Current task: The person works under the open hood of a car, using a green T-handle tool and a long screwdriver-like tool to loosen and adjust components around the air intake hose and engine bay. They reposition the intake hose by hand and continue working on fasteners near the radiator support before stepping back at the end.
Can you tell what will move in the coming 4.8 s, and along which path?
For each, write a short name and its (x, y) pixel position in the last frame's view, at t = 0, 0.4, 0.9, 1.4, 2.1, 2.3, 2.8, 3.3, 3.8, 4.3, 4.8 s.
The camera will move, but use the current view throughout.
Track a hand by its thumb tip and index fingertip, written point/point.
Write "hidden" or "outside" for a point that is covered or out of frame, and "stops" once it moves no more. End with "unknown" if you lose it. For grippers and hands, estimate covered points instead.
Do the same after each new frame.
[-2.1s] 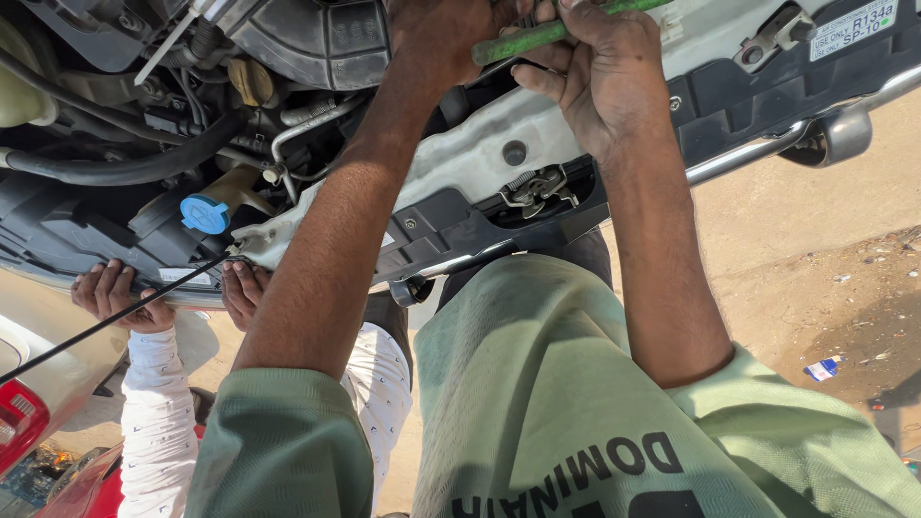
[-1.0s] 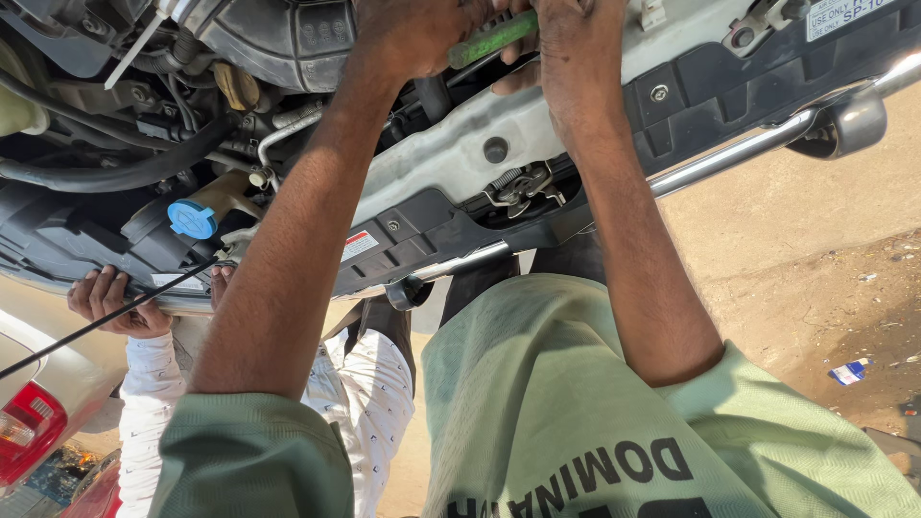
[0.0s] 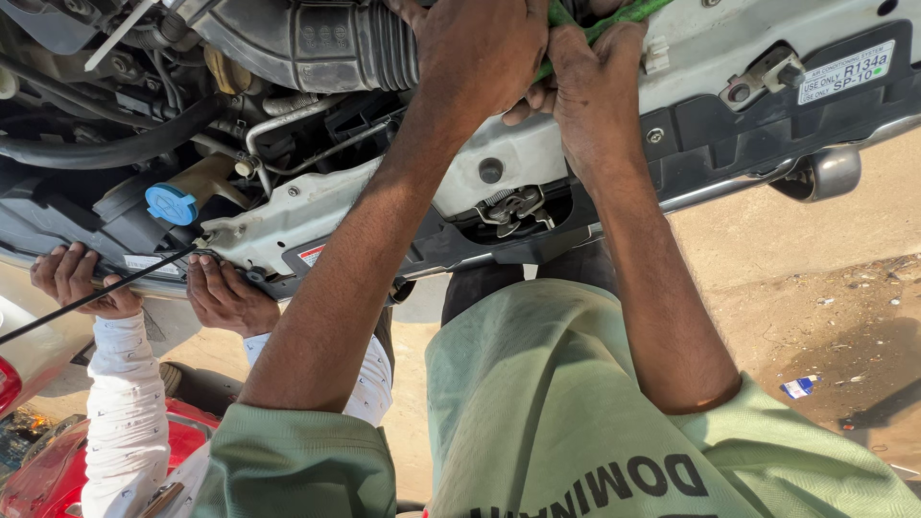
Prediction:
green T-handle socket wrench: (561, 17) (564, 23) (538, 53) (561, 21) (546, 17) (545, 17) (536, 13) (527, 14) (524, 21) (550, 46) (554, 37)
right hand: (556, 31)/(541, 53) (554, 29)/(544, 35) (550, 5)/(542, 25) (551, 37)/(578, 0) (549, 54)/outside (550, 50)/outside (540, 40)/(566, 8) (551, 43)/(563, 40) (620, 20)/(567, 98) (672, 41)/(590, 103) (679, 46)/(603, 104)

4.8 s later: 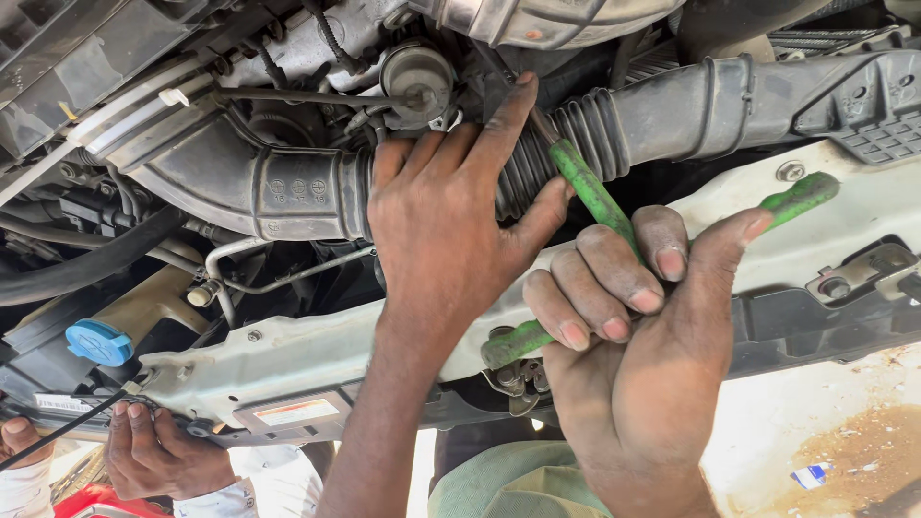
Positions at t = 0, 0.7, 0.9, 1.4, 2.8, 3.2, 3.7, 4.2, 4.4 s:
green T-handle socket wrench: (596, 196) (592, 177) (586, 179) (574, 163) (563, 151) (565, 167) (556, 151) (548, 166) (549, 162)
left hand: (562, 188)/(522, 78) (588, 181)/(529, 64) (588, 184)/(532, 72) (573, 169)/(522, 65) (492, 209)/(505, 45) (505, 220)/(510, 57) (502, 205)/(516, 61) (495, 184)/(520, 56) (496, 187)/(521, 54)
right hand: (772, 226)/(670, 292) (778, 219)/(674, 274) (774, 224)/(657, 283) (754, 206)/(650, 252) (729, 210)/(644, 253) (723, 209)/(603, 251) (722, 213)/(625, 251) (670, 216)/(575, 223) (685, 202)/(578, 229)

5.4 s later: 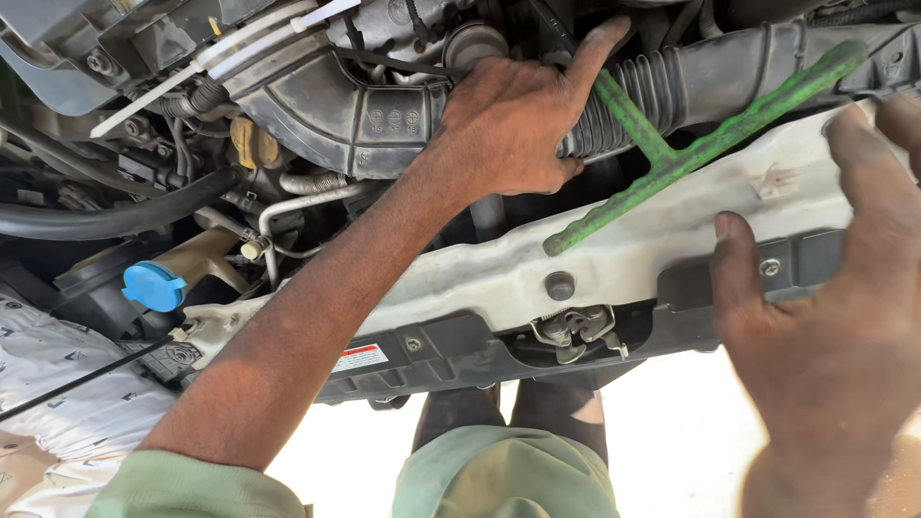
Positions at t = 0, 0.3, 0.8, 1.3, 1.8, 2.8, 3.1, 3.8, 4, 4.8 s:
green T-handle socket wrench: (630, 118) (629, 123) (644, 126) (635, 117) (638, 112) (637, 124) (630, 113) (660, 141) (658, 140) (643, 132)
left hand: (562, 162)/(604, 22) (553, 155)/(606, 19) (652, 101)/(636, 26) (671, 163)/(609, 69) (656, 79)/(601, 28) (579, 88)/(553, 11) (573, 84)/(543, 18) (739, 154)/(719, 65) (713, 162)/(705, 72) (674, 175)/(673, 72)
right hand: (713, 224)/(799, 134) (633, 134)/(636, 76) (726, 112)/(704, 102) (760, 118)/(756, 137) (694, 126)/(673, 88) (636, 155)/(650, 97) (619, 141)/(644, 79) (659, 186)/(691, 154) (678, 194)/(716, 148) (737, 161)/(755, 150)

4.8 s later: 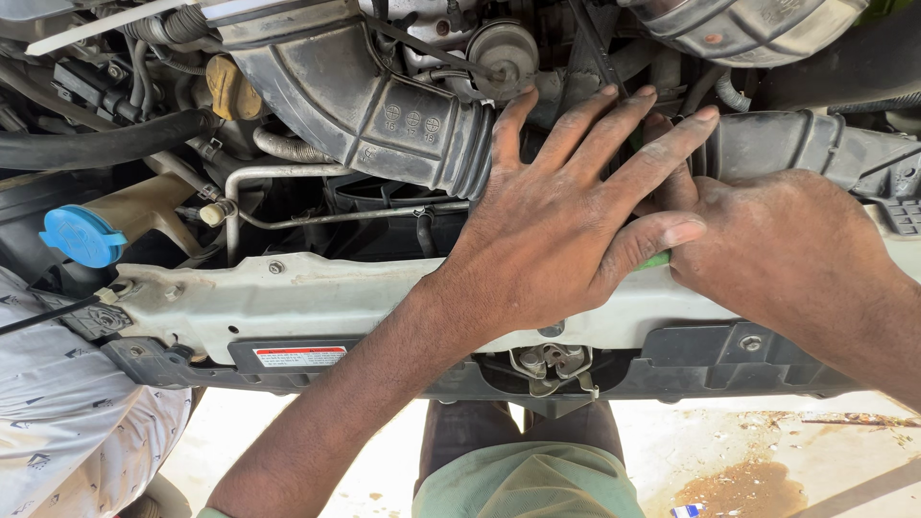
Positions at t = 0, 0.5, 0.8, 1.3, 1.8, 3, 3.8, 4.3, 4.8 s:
green T-handle socket wrench: (643, 173) (642, 173) (649, 155) (661, 175) (661, 136) (662, 186) (645, 186) (646, 167) (645, 187)
left hand: (678, 237)/(700, 132) (663, 260)/(670, 137) (664, 267)/(628, 152) (689, 274)/(673, 231) outside/(810, 199) (666, 277)/(601, 267) (659, 283)/(596, 250) (651, 282)/(610, 263) (631, 302)/(589, 253)
right hand: (725, 223)/(744, 216) (679, 267)/(703, 165) (655, 266)/(645, 160) (659, 253)/(685, 173) (701, 276)/(738, 209) (691, 294)/(687, 181) (688, 295)/(664, 186) (692, 293)/(675, 195) (700, 228)/(662, 190)

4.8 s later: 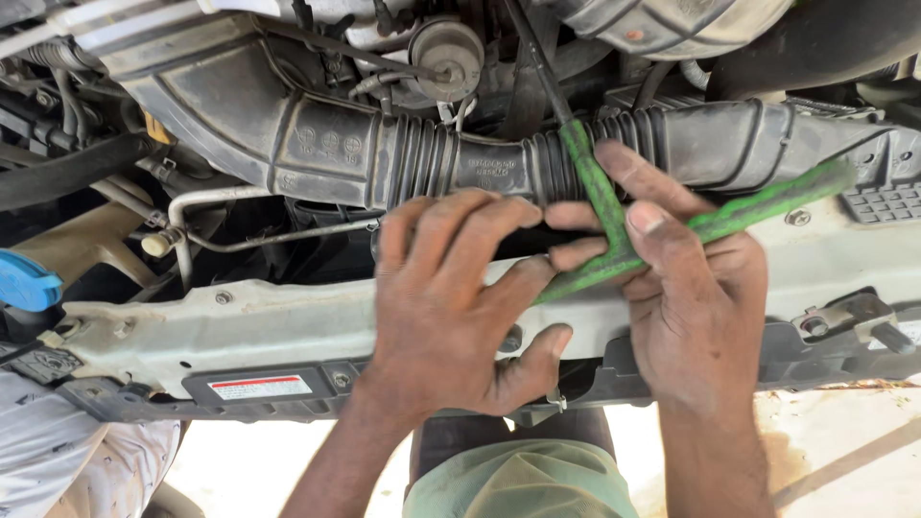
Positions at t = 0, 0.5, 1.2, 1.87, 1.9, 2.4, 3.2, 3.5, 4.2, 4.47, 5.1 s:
green T-handle socket wrench: (596, 187) (590, 168) (592, 153) (598, 160) (595, 162) (588, 155) (592, 164) (587, 157) (602, 179) (600, 184) (592, 165)
left hand: (583, 315)/(538, 264) (588, 246)/(612, 193) (607, 265)/(581, 231) (629, 254)/(631, 227) (624, 254)/(632, 229) (635, 244)/(648, 228) (643, 244)/(635, 233) (647, 237)/(638, 233) (670, 274)/(654, 265) (660, 271)/(641, 264) (648, 271)/(633, 232)
right hand: (652, 230)/(617, 187) (665, 241)/(784, 182) (659, 265)/(707, 237) (691, 249)/(718, 216) (692, 251)/(722, 215) (739, 286)/(779, 196) (665, 256)/(664, 219) (698, 245)/(684, 230) (744, 283)/(728, 270) (760, 260)/(761, 318) (727, 226)/(716, 278)

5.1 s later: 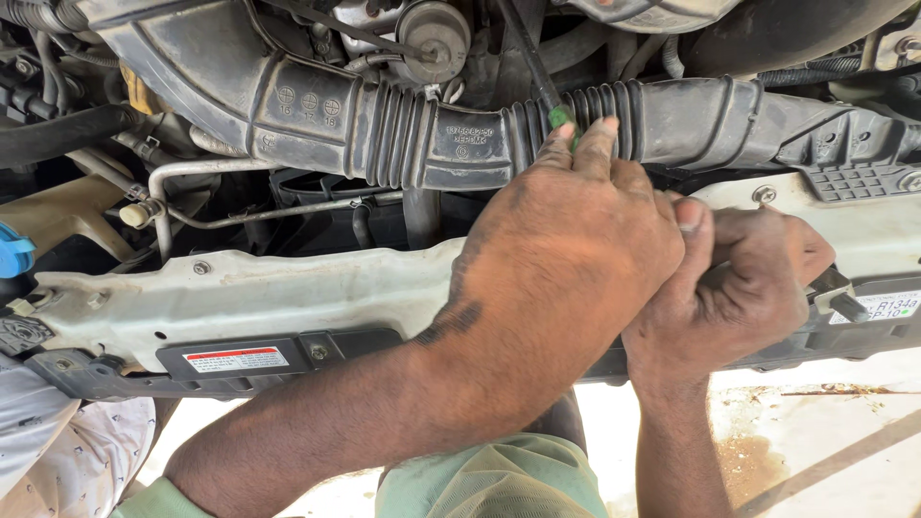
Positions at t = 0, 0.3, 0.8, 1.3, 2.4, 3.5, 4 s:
green T-handle socket wrench: (573, 141) (565, 144) (562, 125) (557, 119) (579, 147) (577, 153) (576, 145)
left hand: (624, 245)/(611, 207) (618, 225)/(609, 196) (594, 214)/(587, 192) (589, 239)/(570, 221) (588, 243)/(597, 215) (589, 228)/(579, 214) (613, 241)/(613, 205)
right hand: (700, 202)/(690, 255) (676, 206)/(676, 269) (675, 210)/(668, 243) (660, 215)/(642, 209) (605, 231)/(651, 209) (588, 223)/(646, 172) (613, 217)/(641, 191)

